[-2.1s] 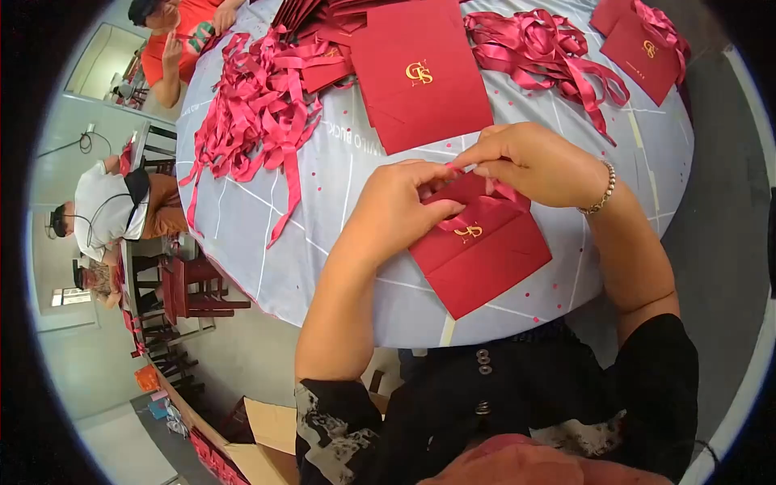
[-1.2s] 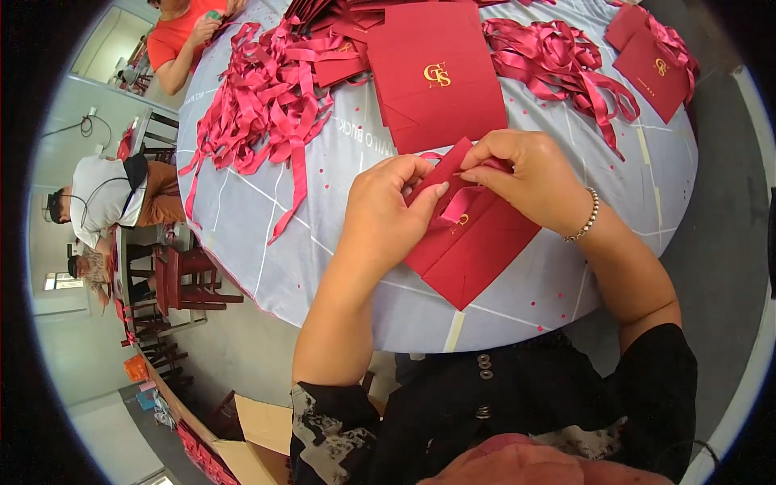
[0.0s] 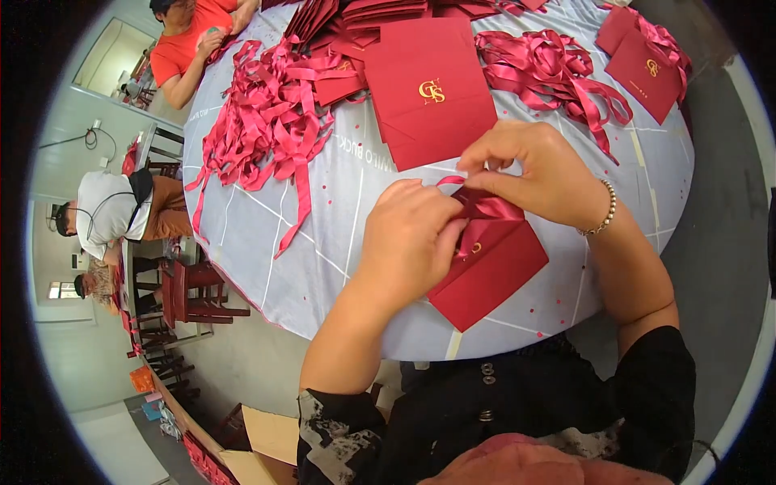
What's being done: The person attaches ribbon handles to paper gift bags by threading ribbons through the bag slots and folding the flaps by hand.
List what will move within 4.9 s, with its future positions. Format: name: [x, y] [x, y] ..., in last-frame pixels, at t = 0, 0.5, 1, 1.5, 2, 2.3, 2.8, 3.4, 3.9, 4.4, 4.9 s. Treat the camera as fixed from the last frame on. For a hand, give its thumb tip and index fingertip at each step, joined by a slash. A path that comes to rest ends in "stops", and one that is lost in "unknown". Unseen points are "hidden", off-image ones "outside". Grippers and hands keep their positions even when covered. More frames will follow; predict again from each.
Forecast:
red paper gift bag with gold logo: [481, 257] [485, 281] [482, 269] [472, 257] [478, 267] [487, 281] [493, 313] [370, 277] [448, 234] [482, 209] [490, 231]
pink satin ribbon: [483, 209] [503, 244] [485, 172] [450, 211] [476, 231] [488, 260] [465, 191] [434, 157] [445, 140] [438, 164] [438, 164]
pink satin ribbon: hidden hidden hidden hidden hidden hidden hidden hidden hidden [578, 89] [501, 103]
left hand: [460, 224]/[454, 211] [468, 247]/[474, 237] [458, 226]/[456, 223] [439, 207]/[443, 210] [459, 228]/[458, 222] [475, 253]/[474, 244] [476, 249]/[480, 248] [348, 192]/[380, 199] [289, 162]/[344, 145] [460, 204]/[444, 160] [456, 227]/[435, 191]
right hand: [477, 177]/[469, 160] [482, 223]/[479, 218] [486, 122]/[485, 115] [474, 214]/[471, 205] [480, 162]/[502, 170] [440, 184]/[447, 220] [460, 141]/[462, 158] [484, 110]/[477, 109] [481, 193]/[458, 153] [529, 104]/[538, 104] [553, 81]/[531, 48]

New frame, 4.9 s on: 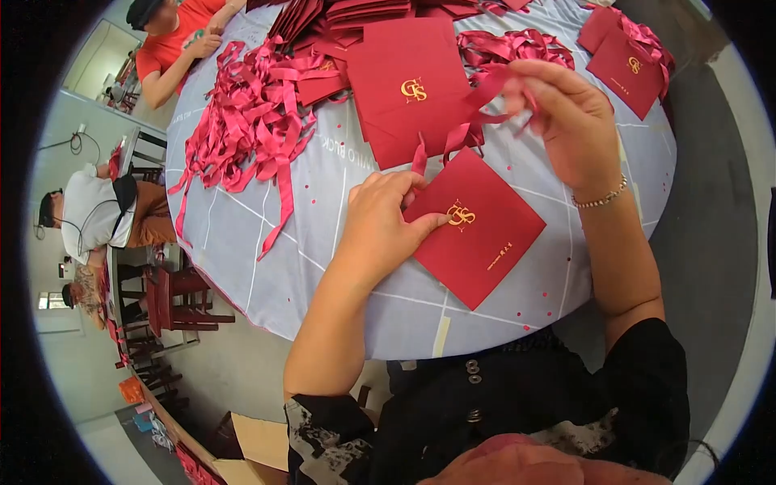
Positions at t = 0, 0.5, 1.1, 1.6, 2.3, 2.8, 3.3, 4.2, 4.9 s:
red paper gift bag with gold logo: [473, 227] [472, 231] [469, 235] [468, 237] [474, 218] [461, 215] [464, 219] [468, 223] [478, 228]
pink satin ribbon: [483, 99] [472, 145] [441, 153] [452, 140] [501, 114] [530, 127] [536, 136] [534, 145] [539, 129]
left hand: [439, 224]/[417, 189] [442, 227]/[426, 197] [433, 198]/[425, 188] [429, 199]/[417, 190] [433, 215]/[421, 196] [422, 202]/[412, 194] [423, 207]/[414, 196] [424, 208]/[421, 196] [428, 217]/[427, 207]
right hand: [534, 77]/[513, 45] [477, 160]/[460, 144] [452, 160]/[444, 145] [455, 185]/[448, 177] [465, 163]/[465, 159] [452, 188]/[446, 183] [445, 185]/[446, 182] [442, 192]/[445, 189] [458, 208]/[451, 189]

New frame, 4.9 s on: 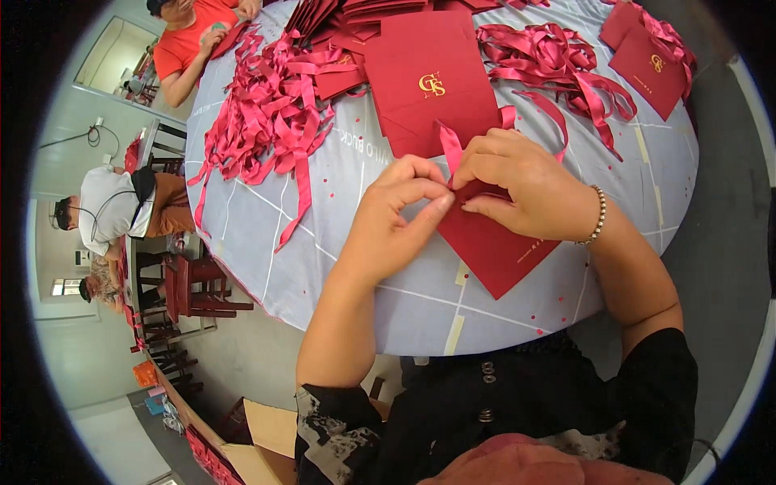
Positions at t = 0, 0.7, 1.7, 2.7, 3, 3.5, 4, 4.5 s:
red paper gift bag with gold logo: [495, 228] [495, 254] [479, 277] [460, 258] [458, 254] [460, 254] [462, 253] [466, 249]
pink satin ribbon: [559, 127] [552, 136] [548, 199] [496, 192] [468, 234] [458, 226] [447, 228] [445, 227]
left hand: [445, 215]/[444, 204] [440, 238]/[453, 227] [438, 166]/[457, 218] [445, 212]/[441, 216] [445, 208]/[440, 208] [437, 202]/[436, 202] [439, 199]/[438, 199] [445, 206]/[440, 198]
right hand: [475, 206]/[468, 187] [474, 249]/[478, 223] [449, 245]/[449, 225] [513, 122]/[492, 118] [479, 198]/[470, 195] [467, 195]/[464, 190] [464, 196]/[473, 194] [476, 197]/[487, 192]

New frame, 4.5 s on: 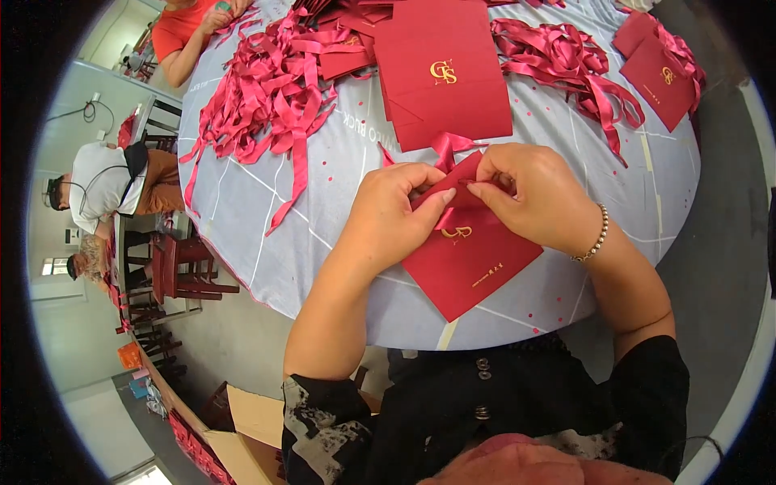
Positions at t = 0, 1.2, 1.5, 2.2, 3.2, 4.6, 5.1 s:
red paper gift bag with gold logo: [466, 242] [461, 279] [452, 295] [459, 274] [456, 287] [464, 305] [462, 296]
pink satin ribbon: [446, 218] [481, 265] [472, 292] [477, 264] [469, 279] [482, 282] [481, 272]
left hand: [447, 197]/[442, 188] [451, 214]/[455, 211] [457, 223]/[456, 220] [448, 227]/[447, 218] [448, 243]/[464, 234] [421, 192]/[423, 186] [448, 223]/[449, 225]
right hand: [480, 190]/[492, 185] [491, 225]/[480, 203] [501, 240]/[492, 223] [496, 223]/[496, 211] [493, 239]/[491, 229] [518, 243]/[517, 232] [515, 237]/[517, 226]

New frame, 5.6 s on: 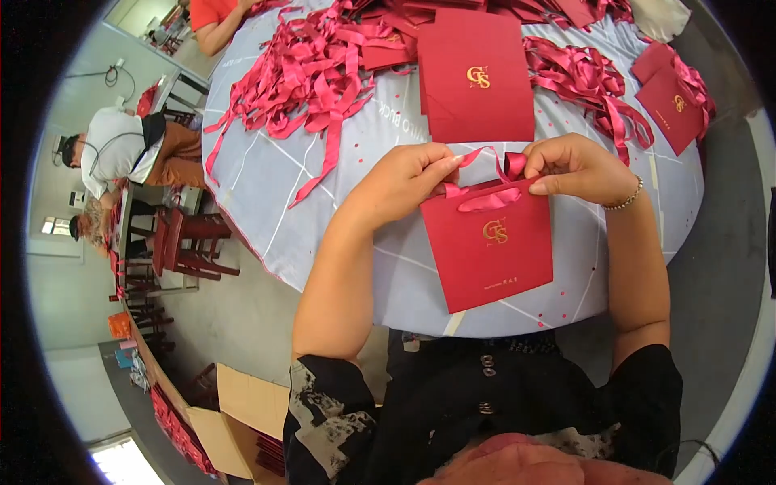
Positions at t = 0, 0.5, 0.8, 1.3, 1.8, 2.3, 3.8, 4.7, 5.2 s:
red paper gift bag with gold logo: [491, 242] [508, 211] [639, 95] [668, 102] stops
pink satin ribbon: [512, 165] [547, 145] hidden hidden hidden hidden hidden hidden hidden
pink satin ribbon: [489, 200] [513, 170] hidden hidden hidden hidden hidden hidden hidden
red paper gift bag with gold logo: [479, 79] [479, 79] [479, 79] [479, 79] [482, 94] [492, 206] [502, 208] stops
left hand: [457, 163]/[452, 182] [435, 137]/[438, 148] [447, 152]/[447, 153] [458, 164]/[455, 159] [463, 172]/[459, 163] [471, 179]/[472, 141] [465, 184]/[462, 158] [464, 181]/[465, 160] [461, 179]/[465, 160]
right hand: [533, 200]/[536, 193] [575, 178]/[575, 167] [703, 105]/[697, 92] [635, 91]/[636, 73] [496, 97]/[489, 62] [501, 183]/[481, 147] [483, 175]/[485, 173] [477, 169]/[482, 167] [483, 179]/[486, 175]

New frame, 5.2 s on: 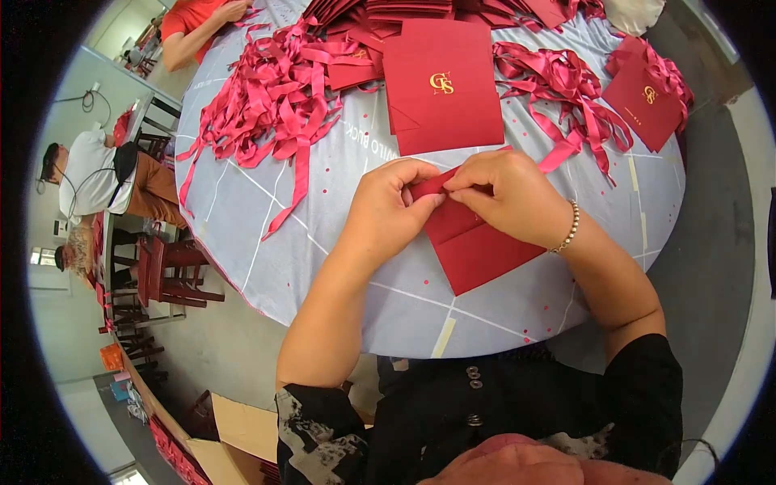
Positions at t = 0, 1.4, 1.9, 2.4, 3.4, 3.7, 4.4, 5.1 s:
red paper gift bag with gold logo: [479, 223] [510, 272] [511, 270] [504, 270] [503, 278] [500, 270] [504, 277] [508, 294]
pink satin ribbon: [555, 159] [507, 231] [512, 229] [504, 231] [493, 242] [493, 232] [483, 233] [505, 250]
left hand: [435, 199]/[438, 179] [473, 253]/[484, 243] [470, 248]/[488, 241] [469, 245]/[485, 236] [467, 253]/[476, 236] [467, 246]/[473, 228] [439, 264]/[458, 258] [460, 274]/[466, 270]
right hand: [458, 198]/[460, 193] [471, 229]/[463, 220] [478, 232]/[466, 219] [473, 226]/[465, 215] [461, 210]/[470, 192] [472, 214]/[471, 208] [491, 236]/[478, 239] [512, 264]/[494, 261]

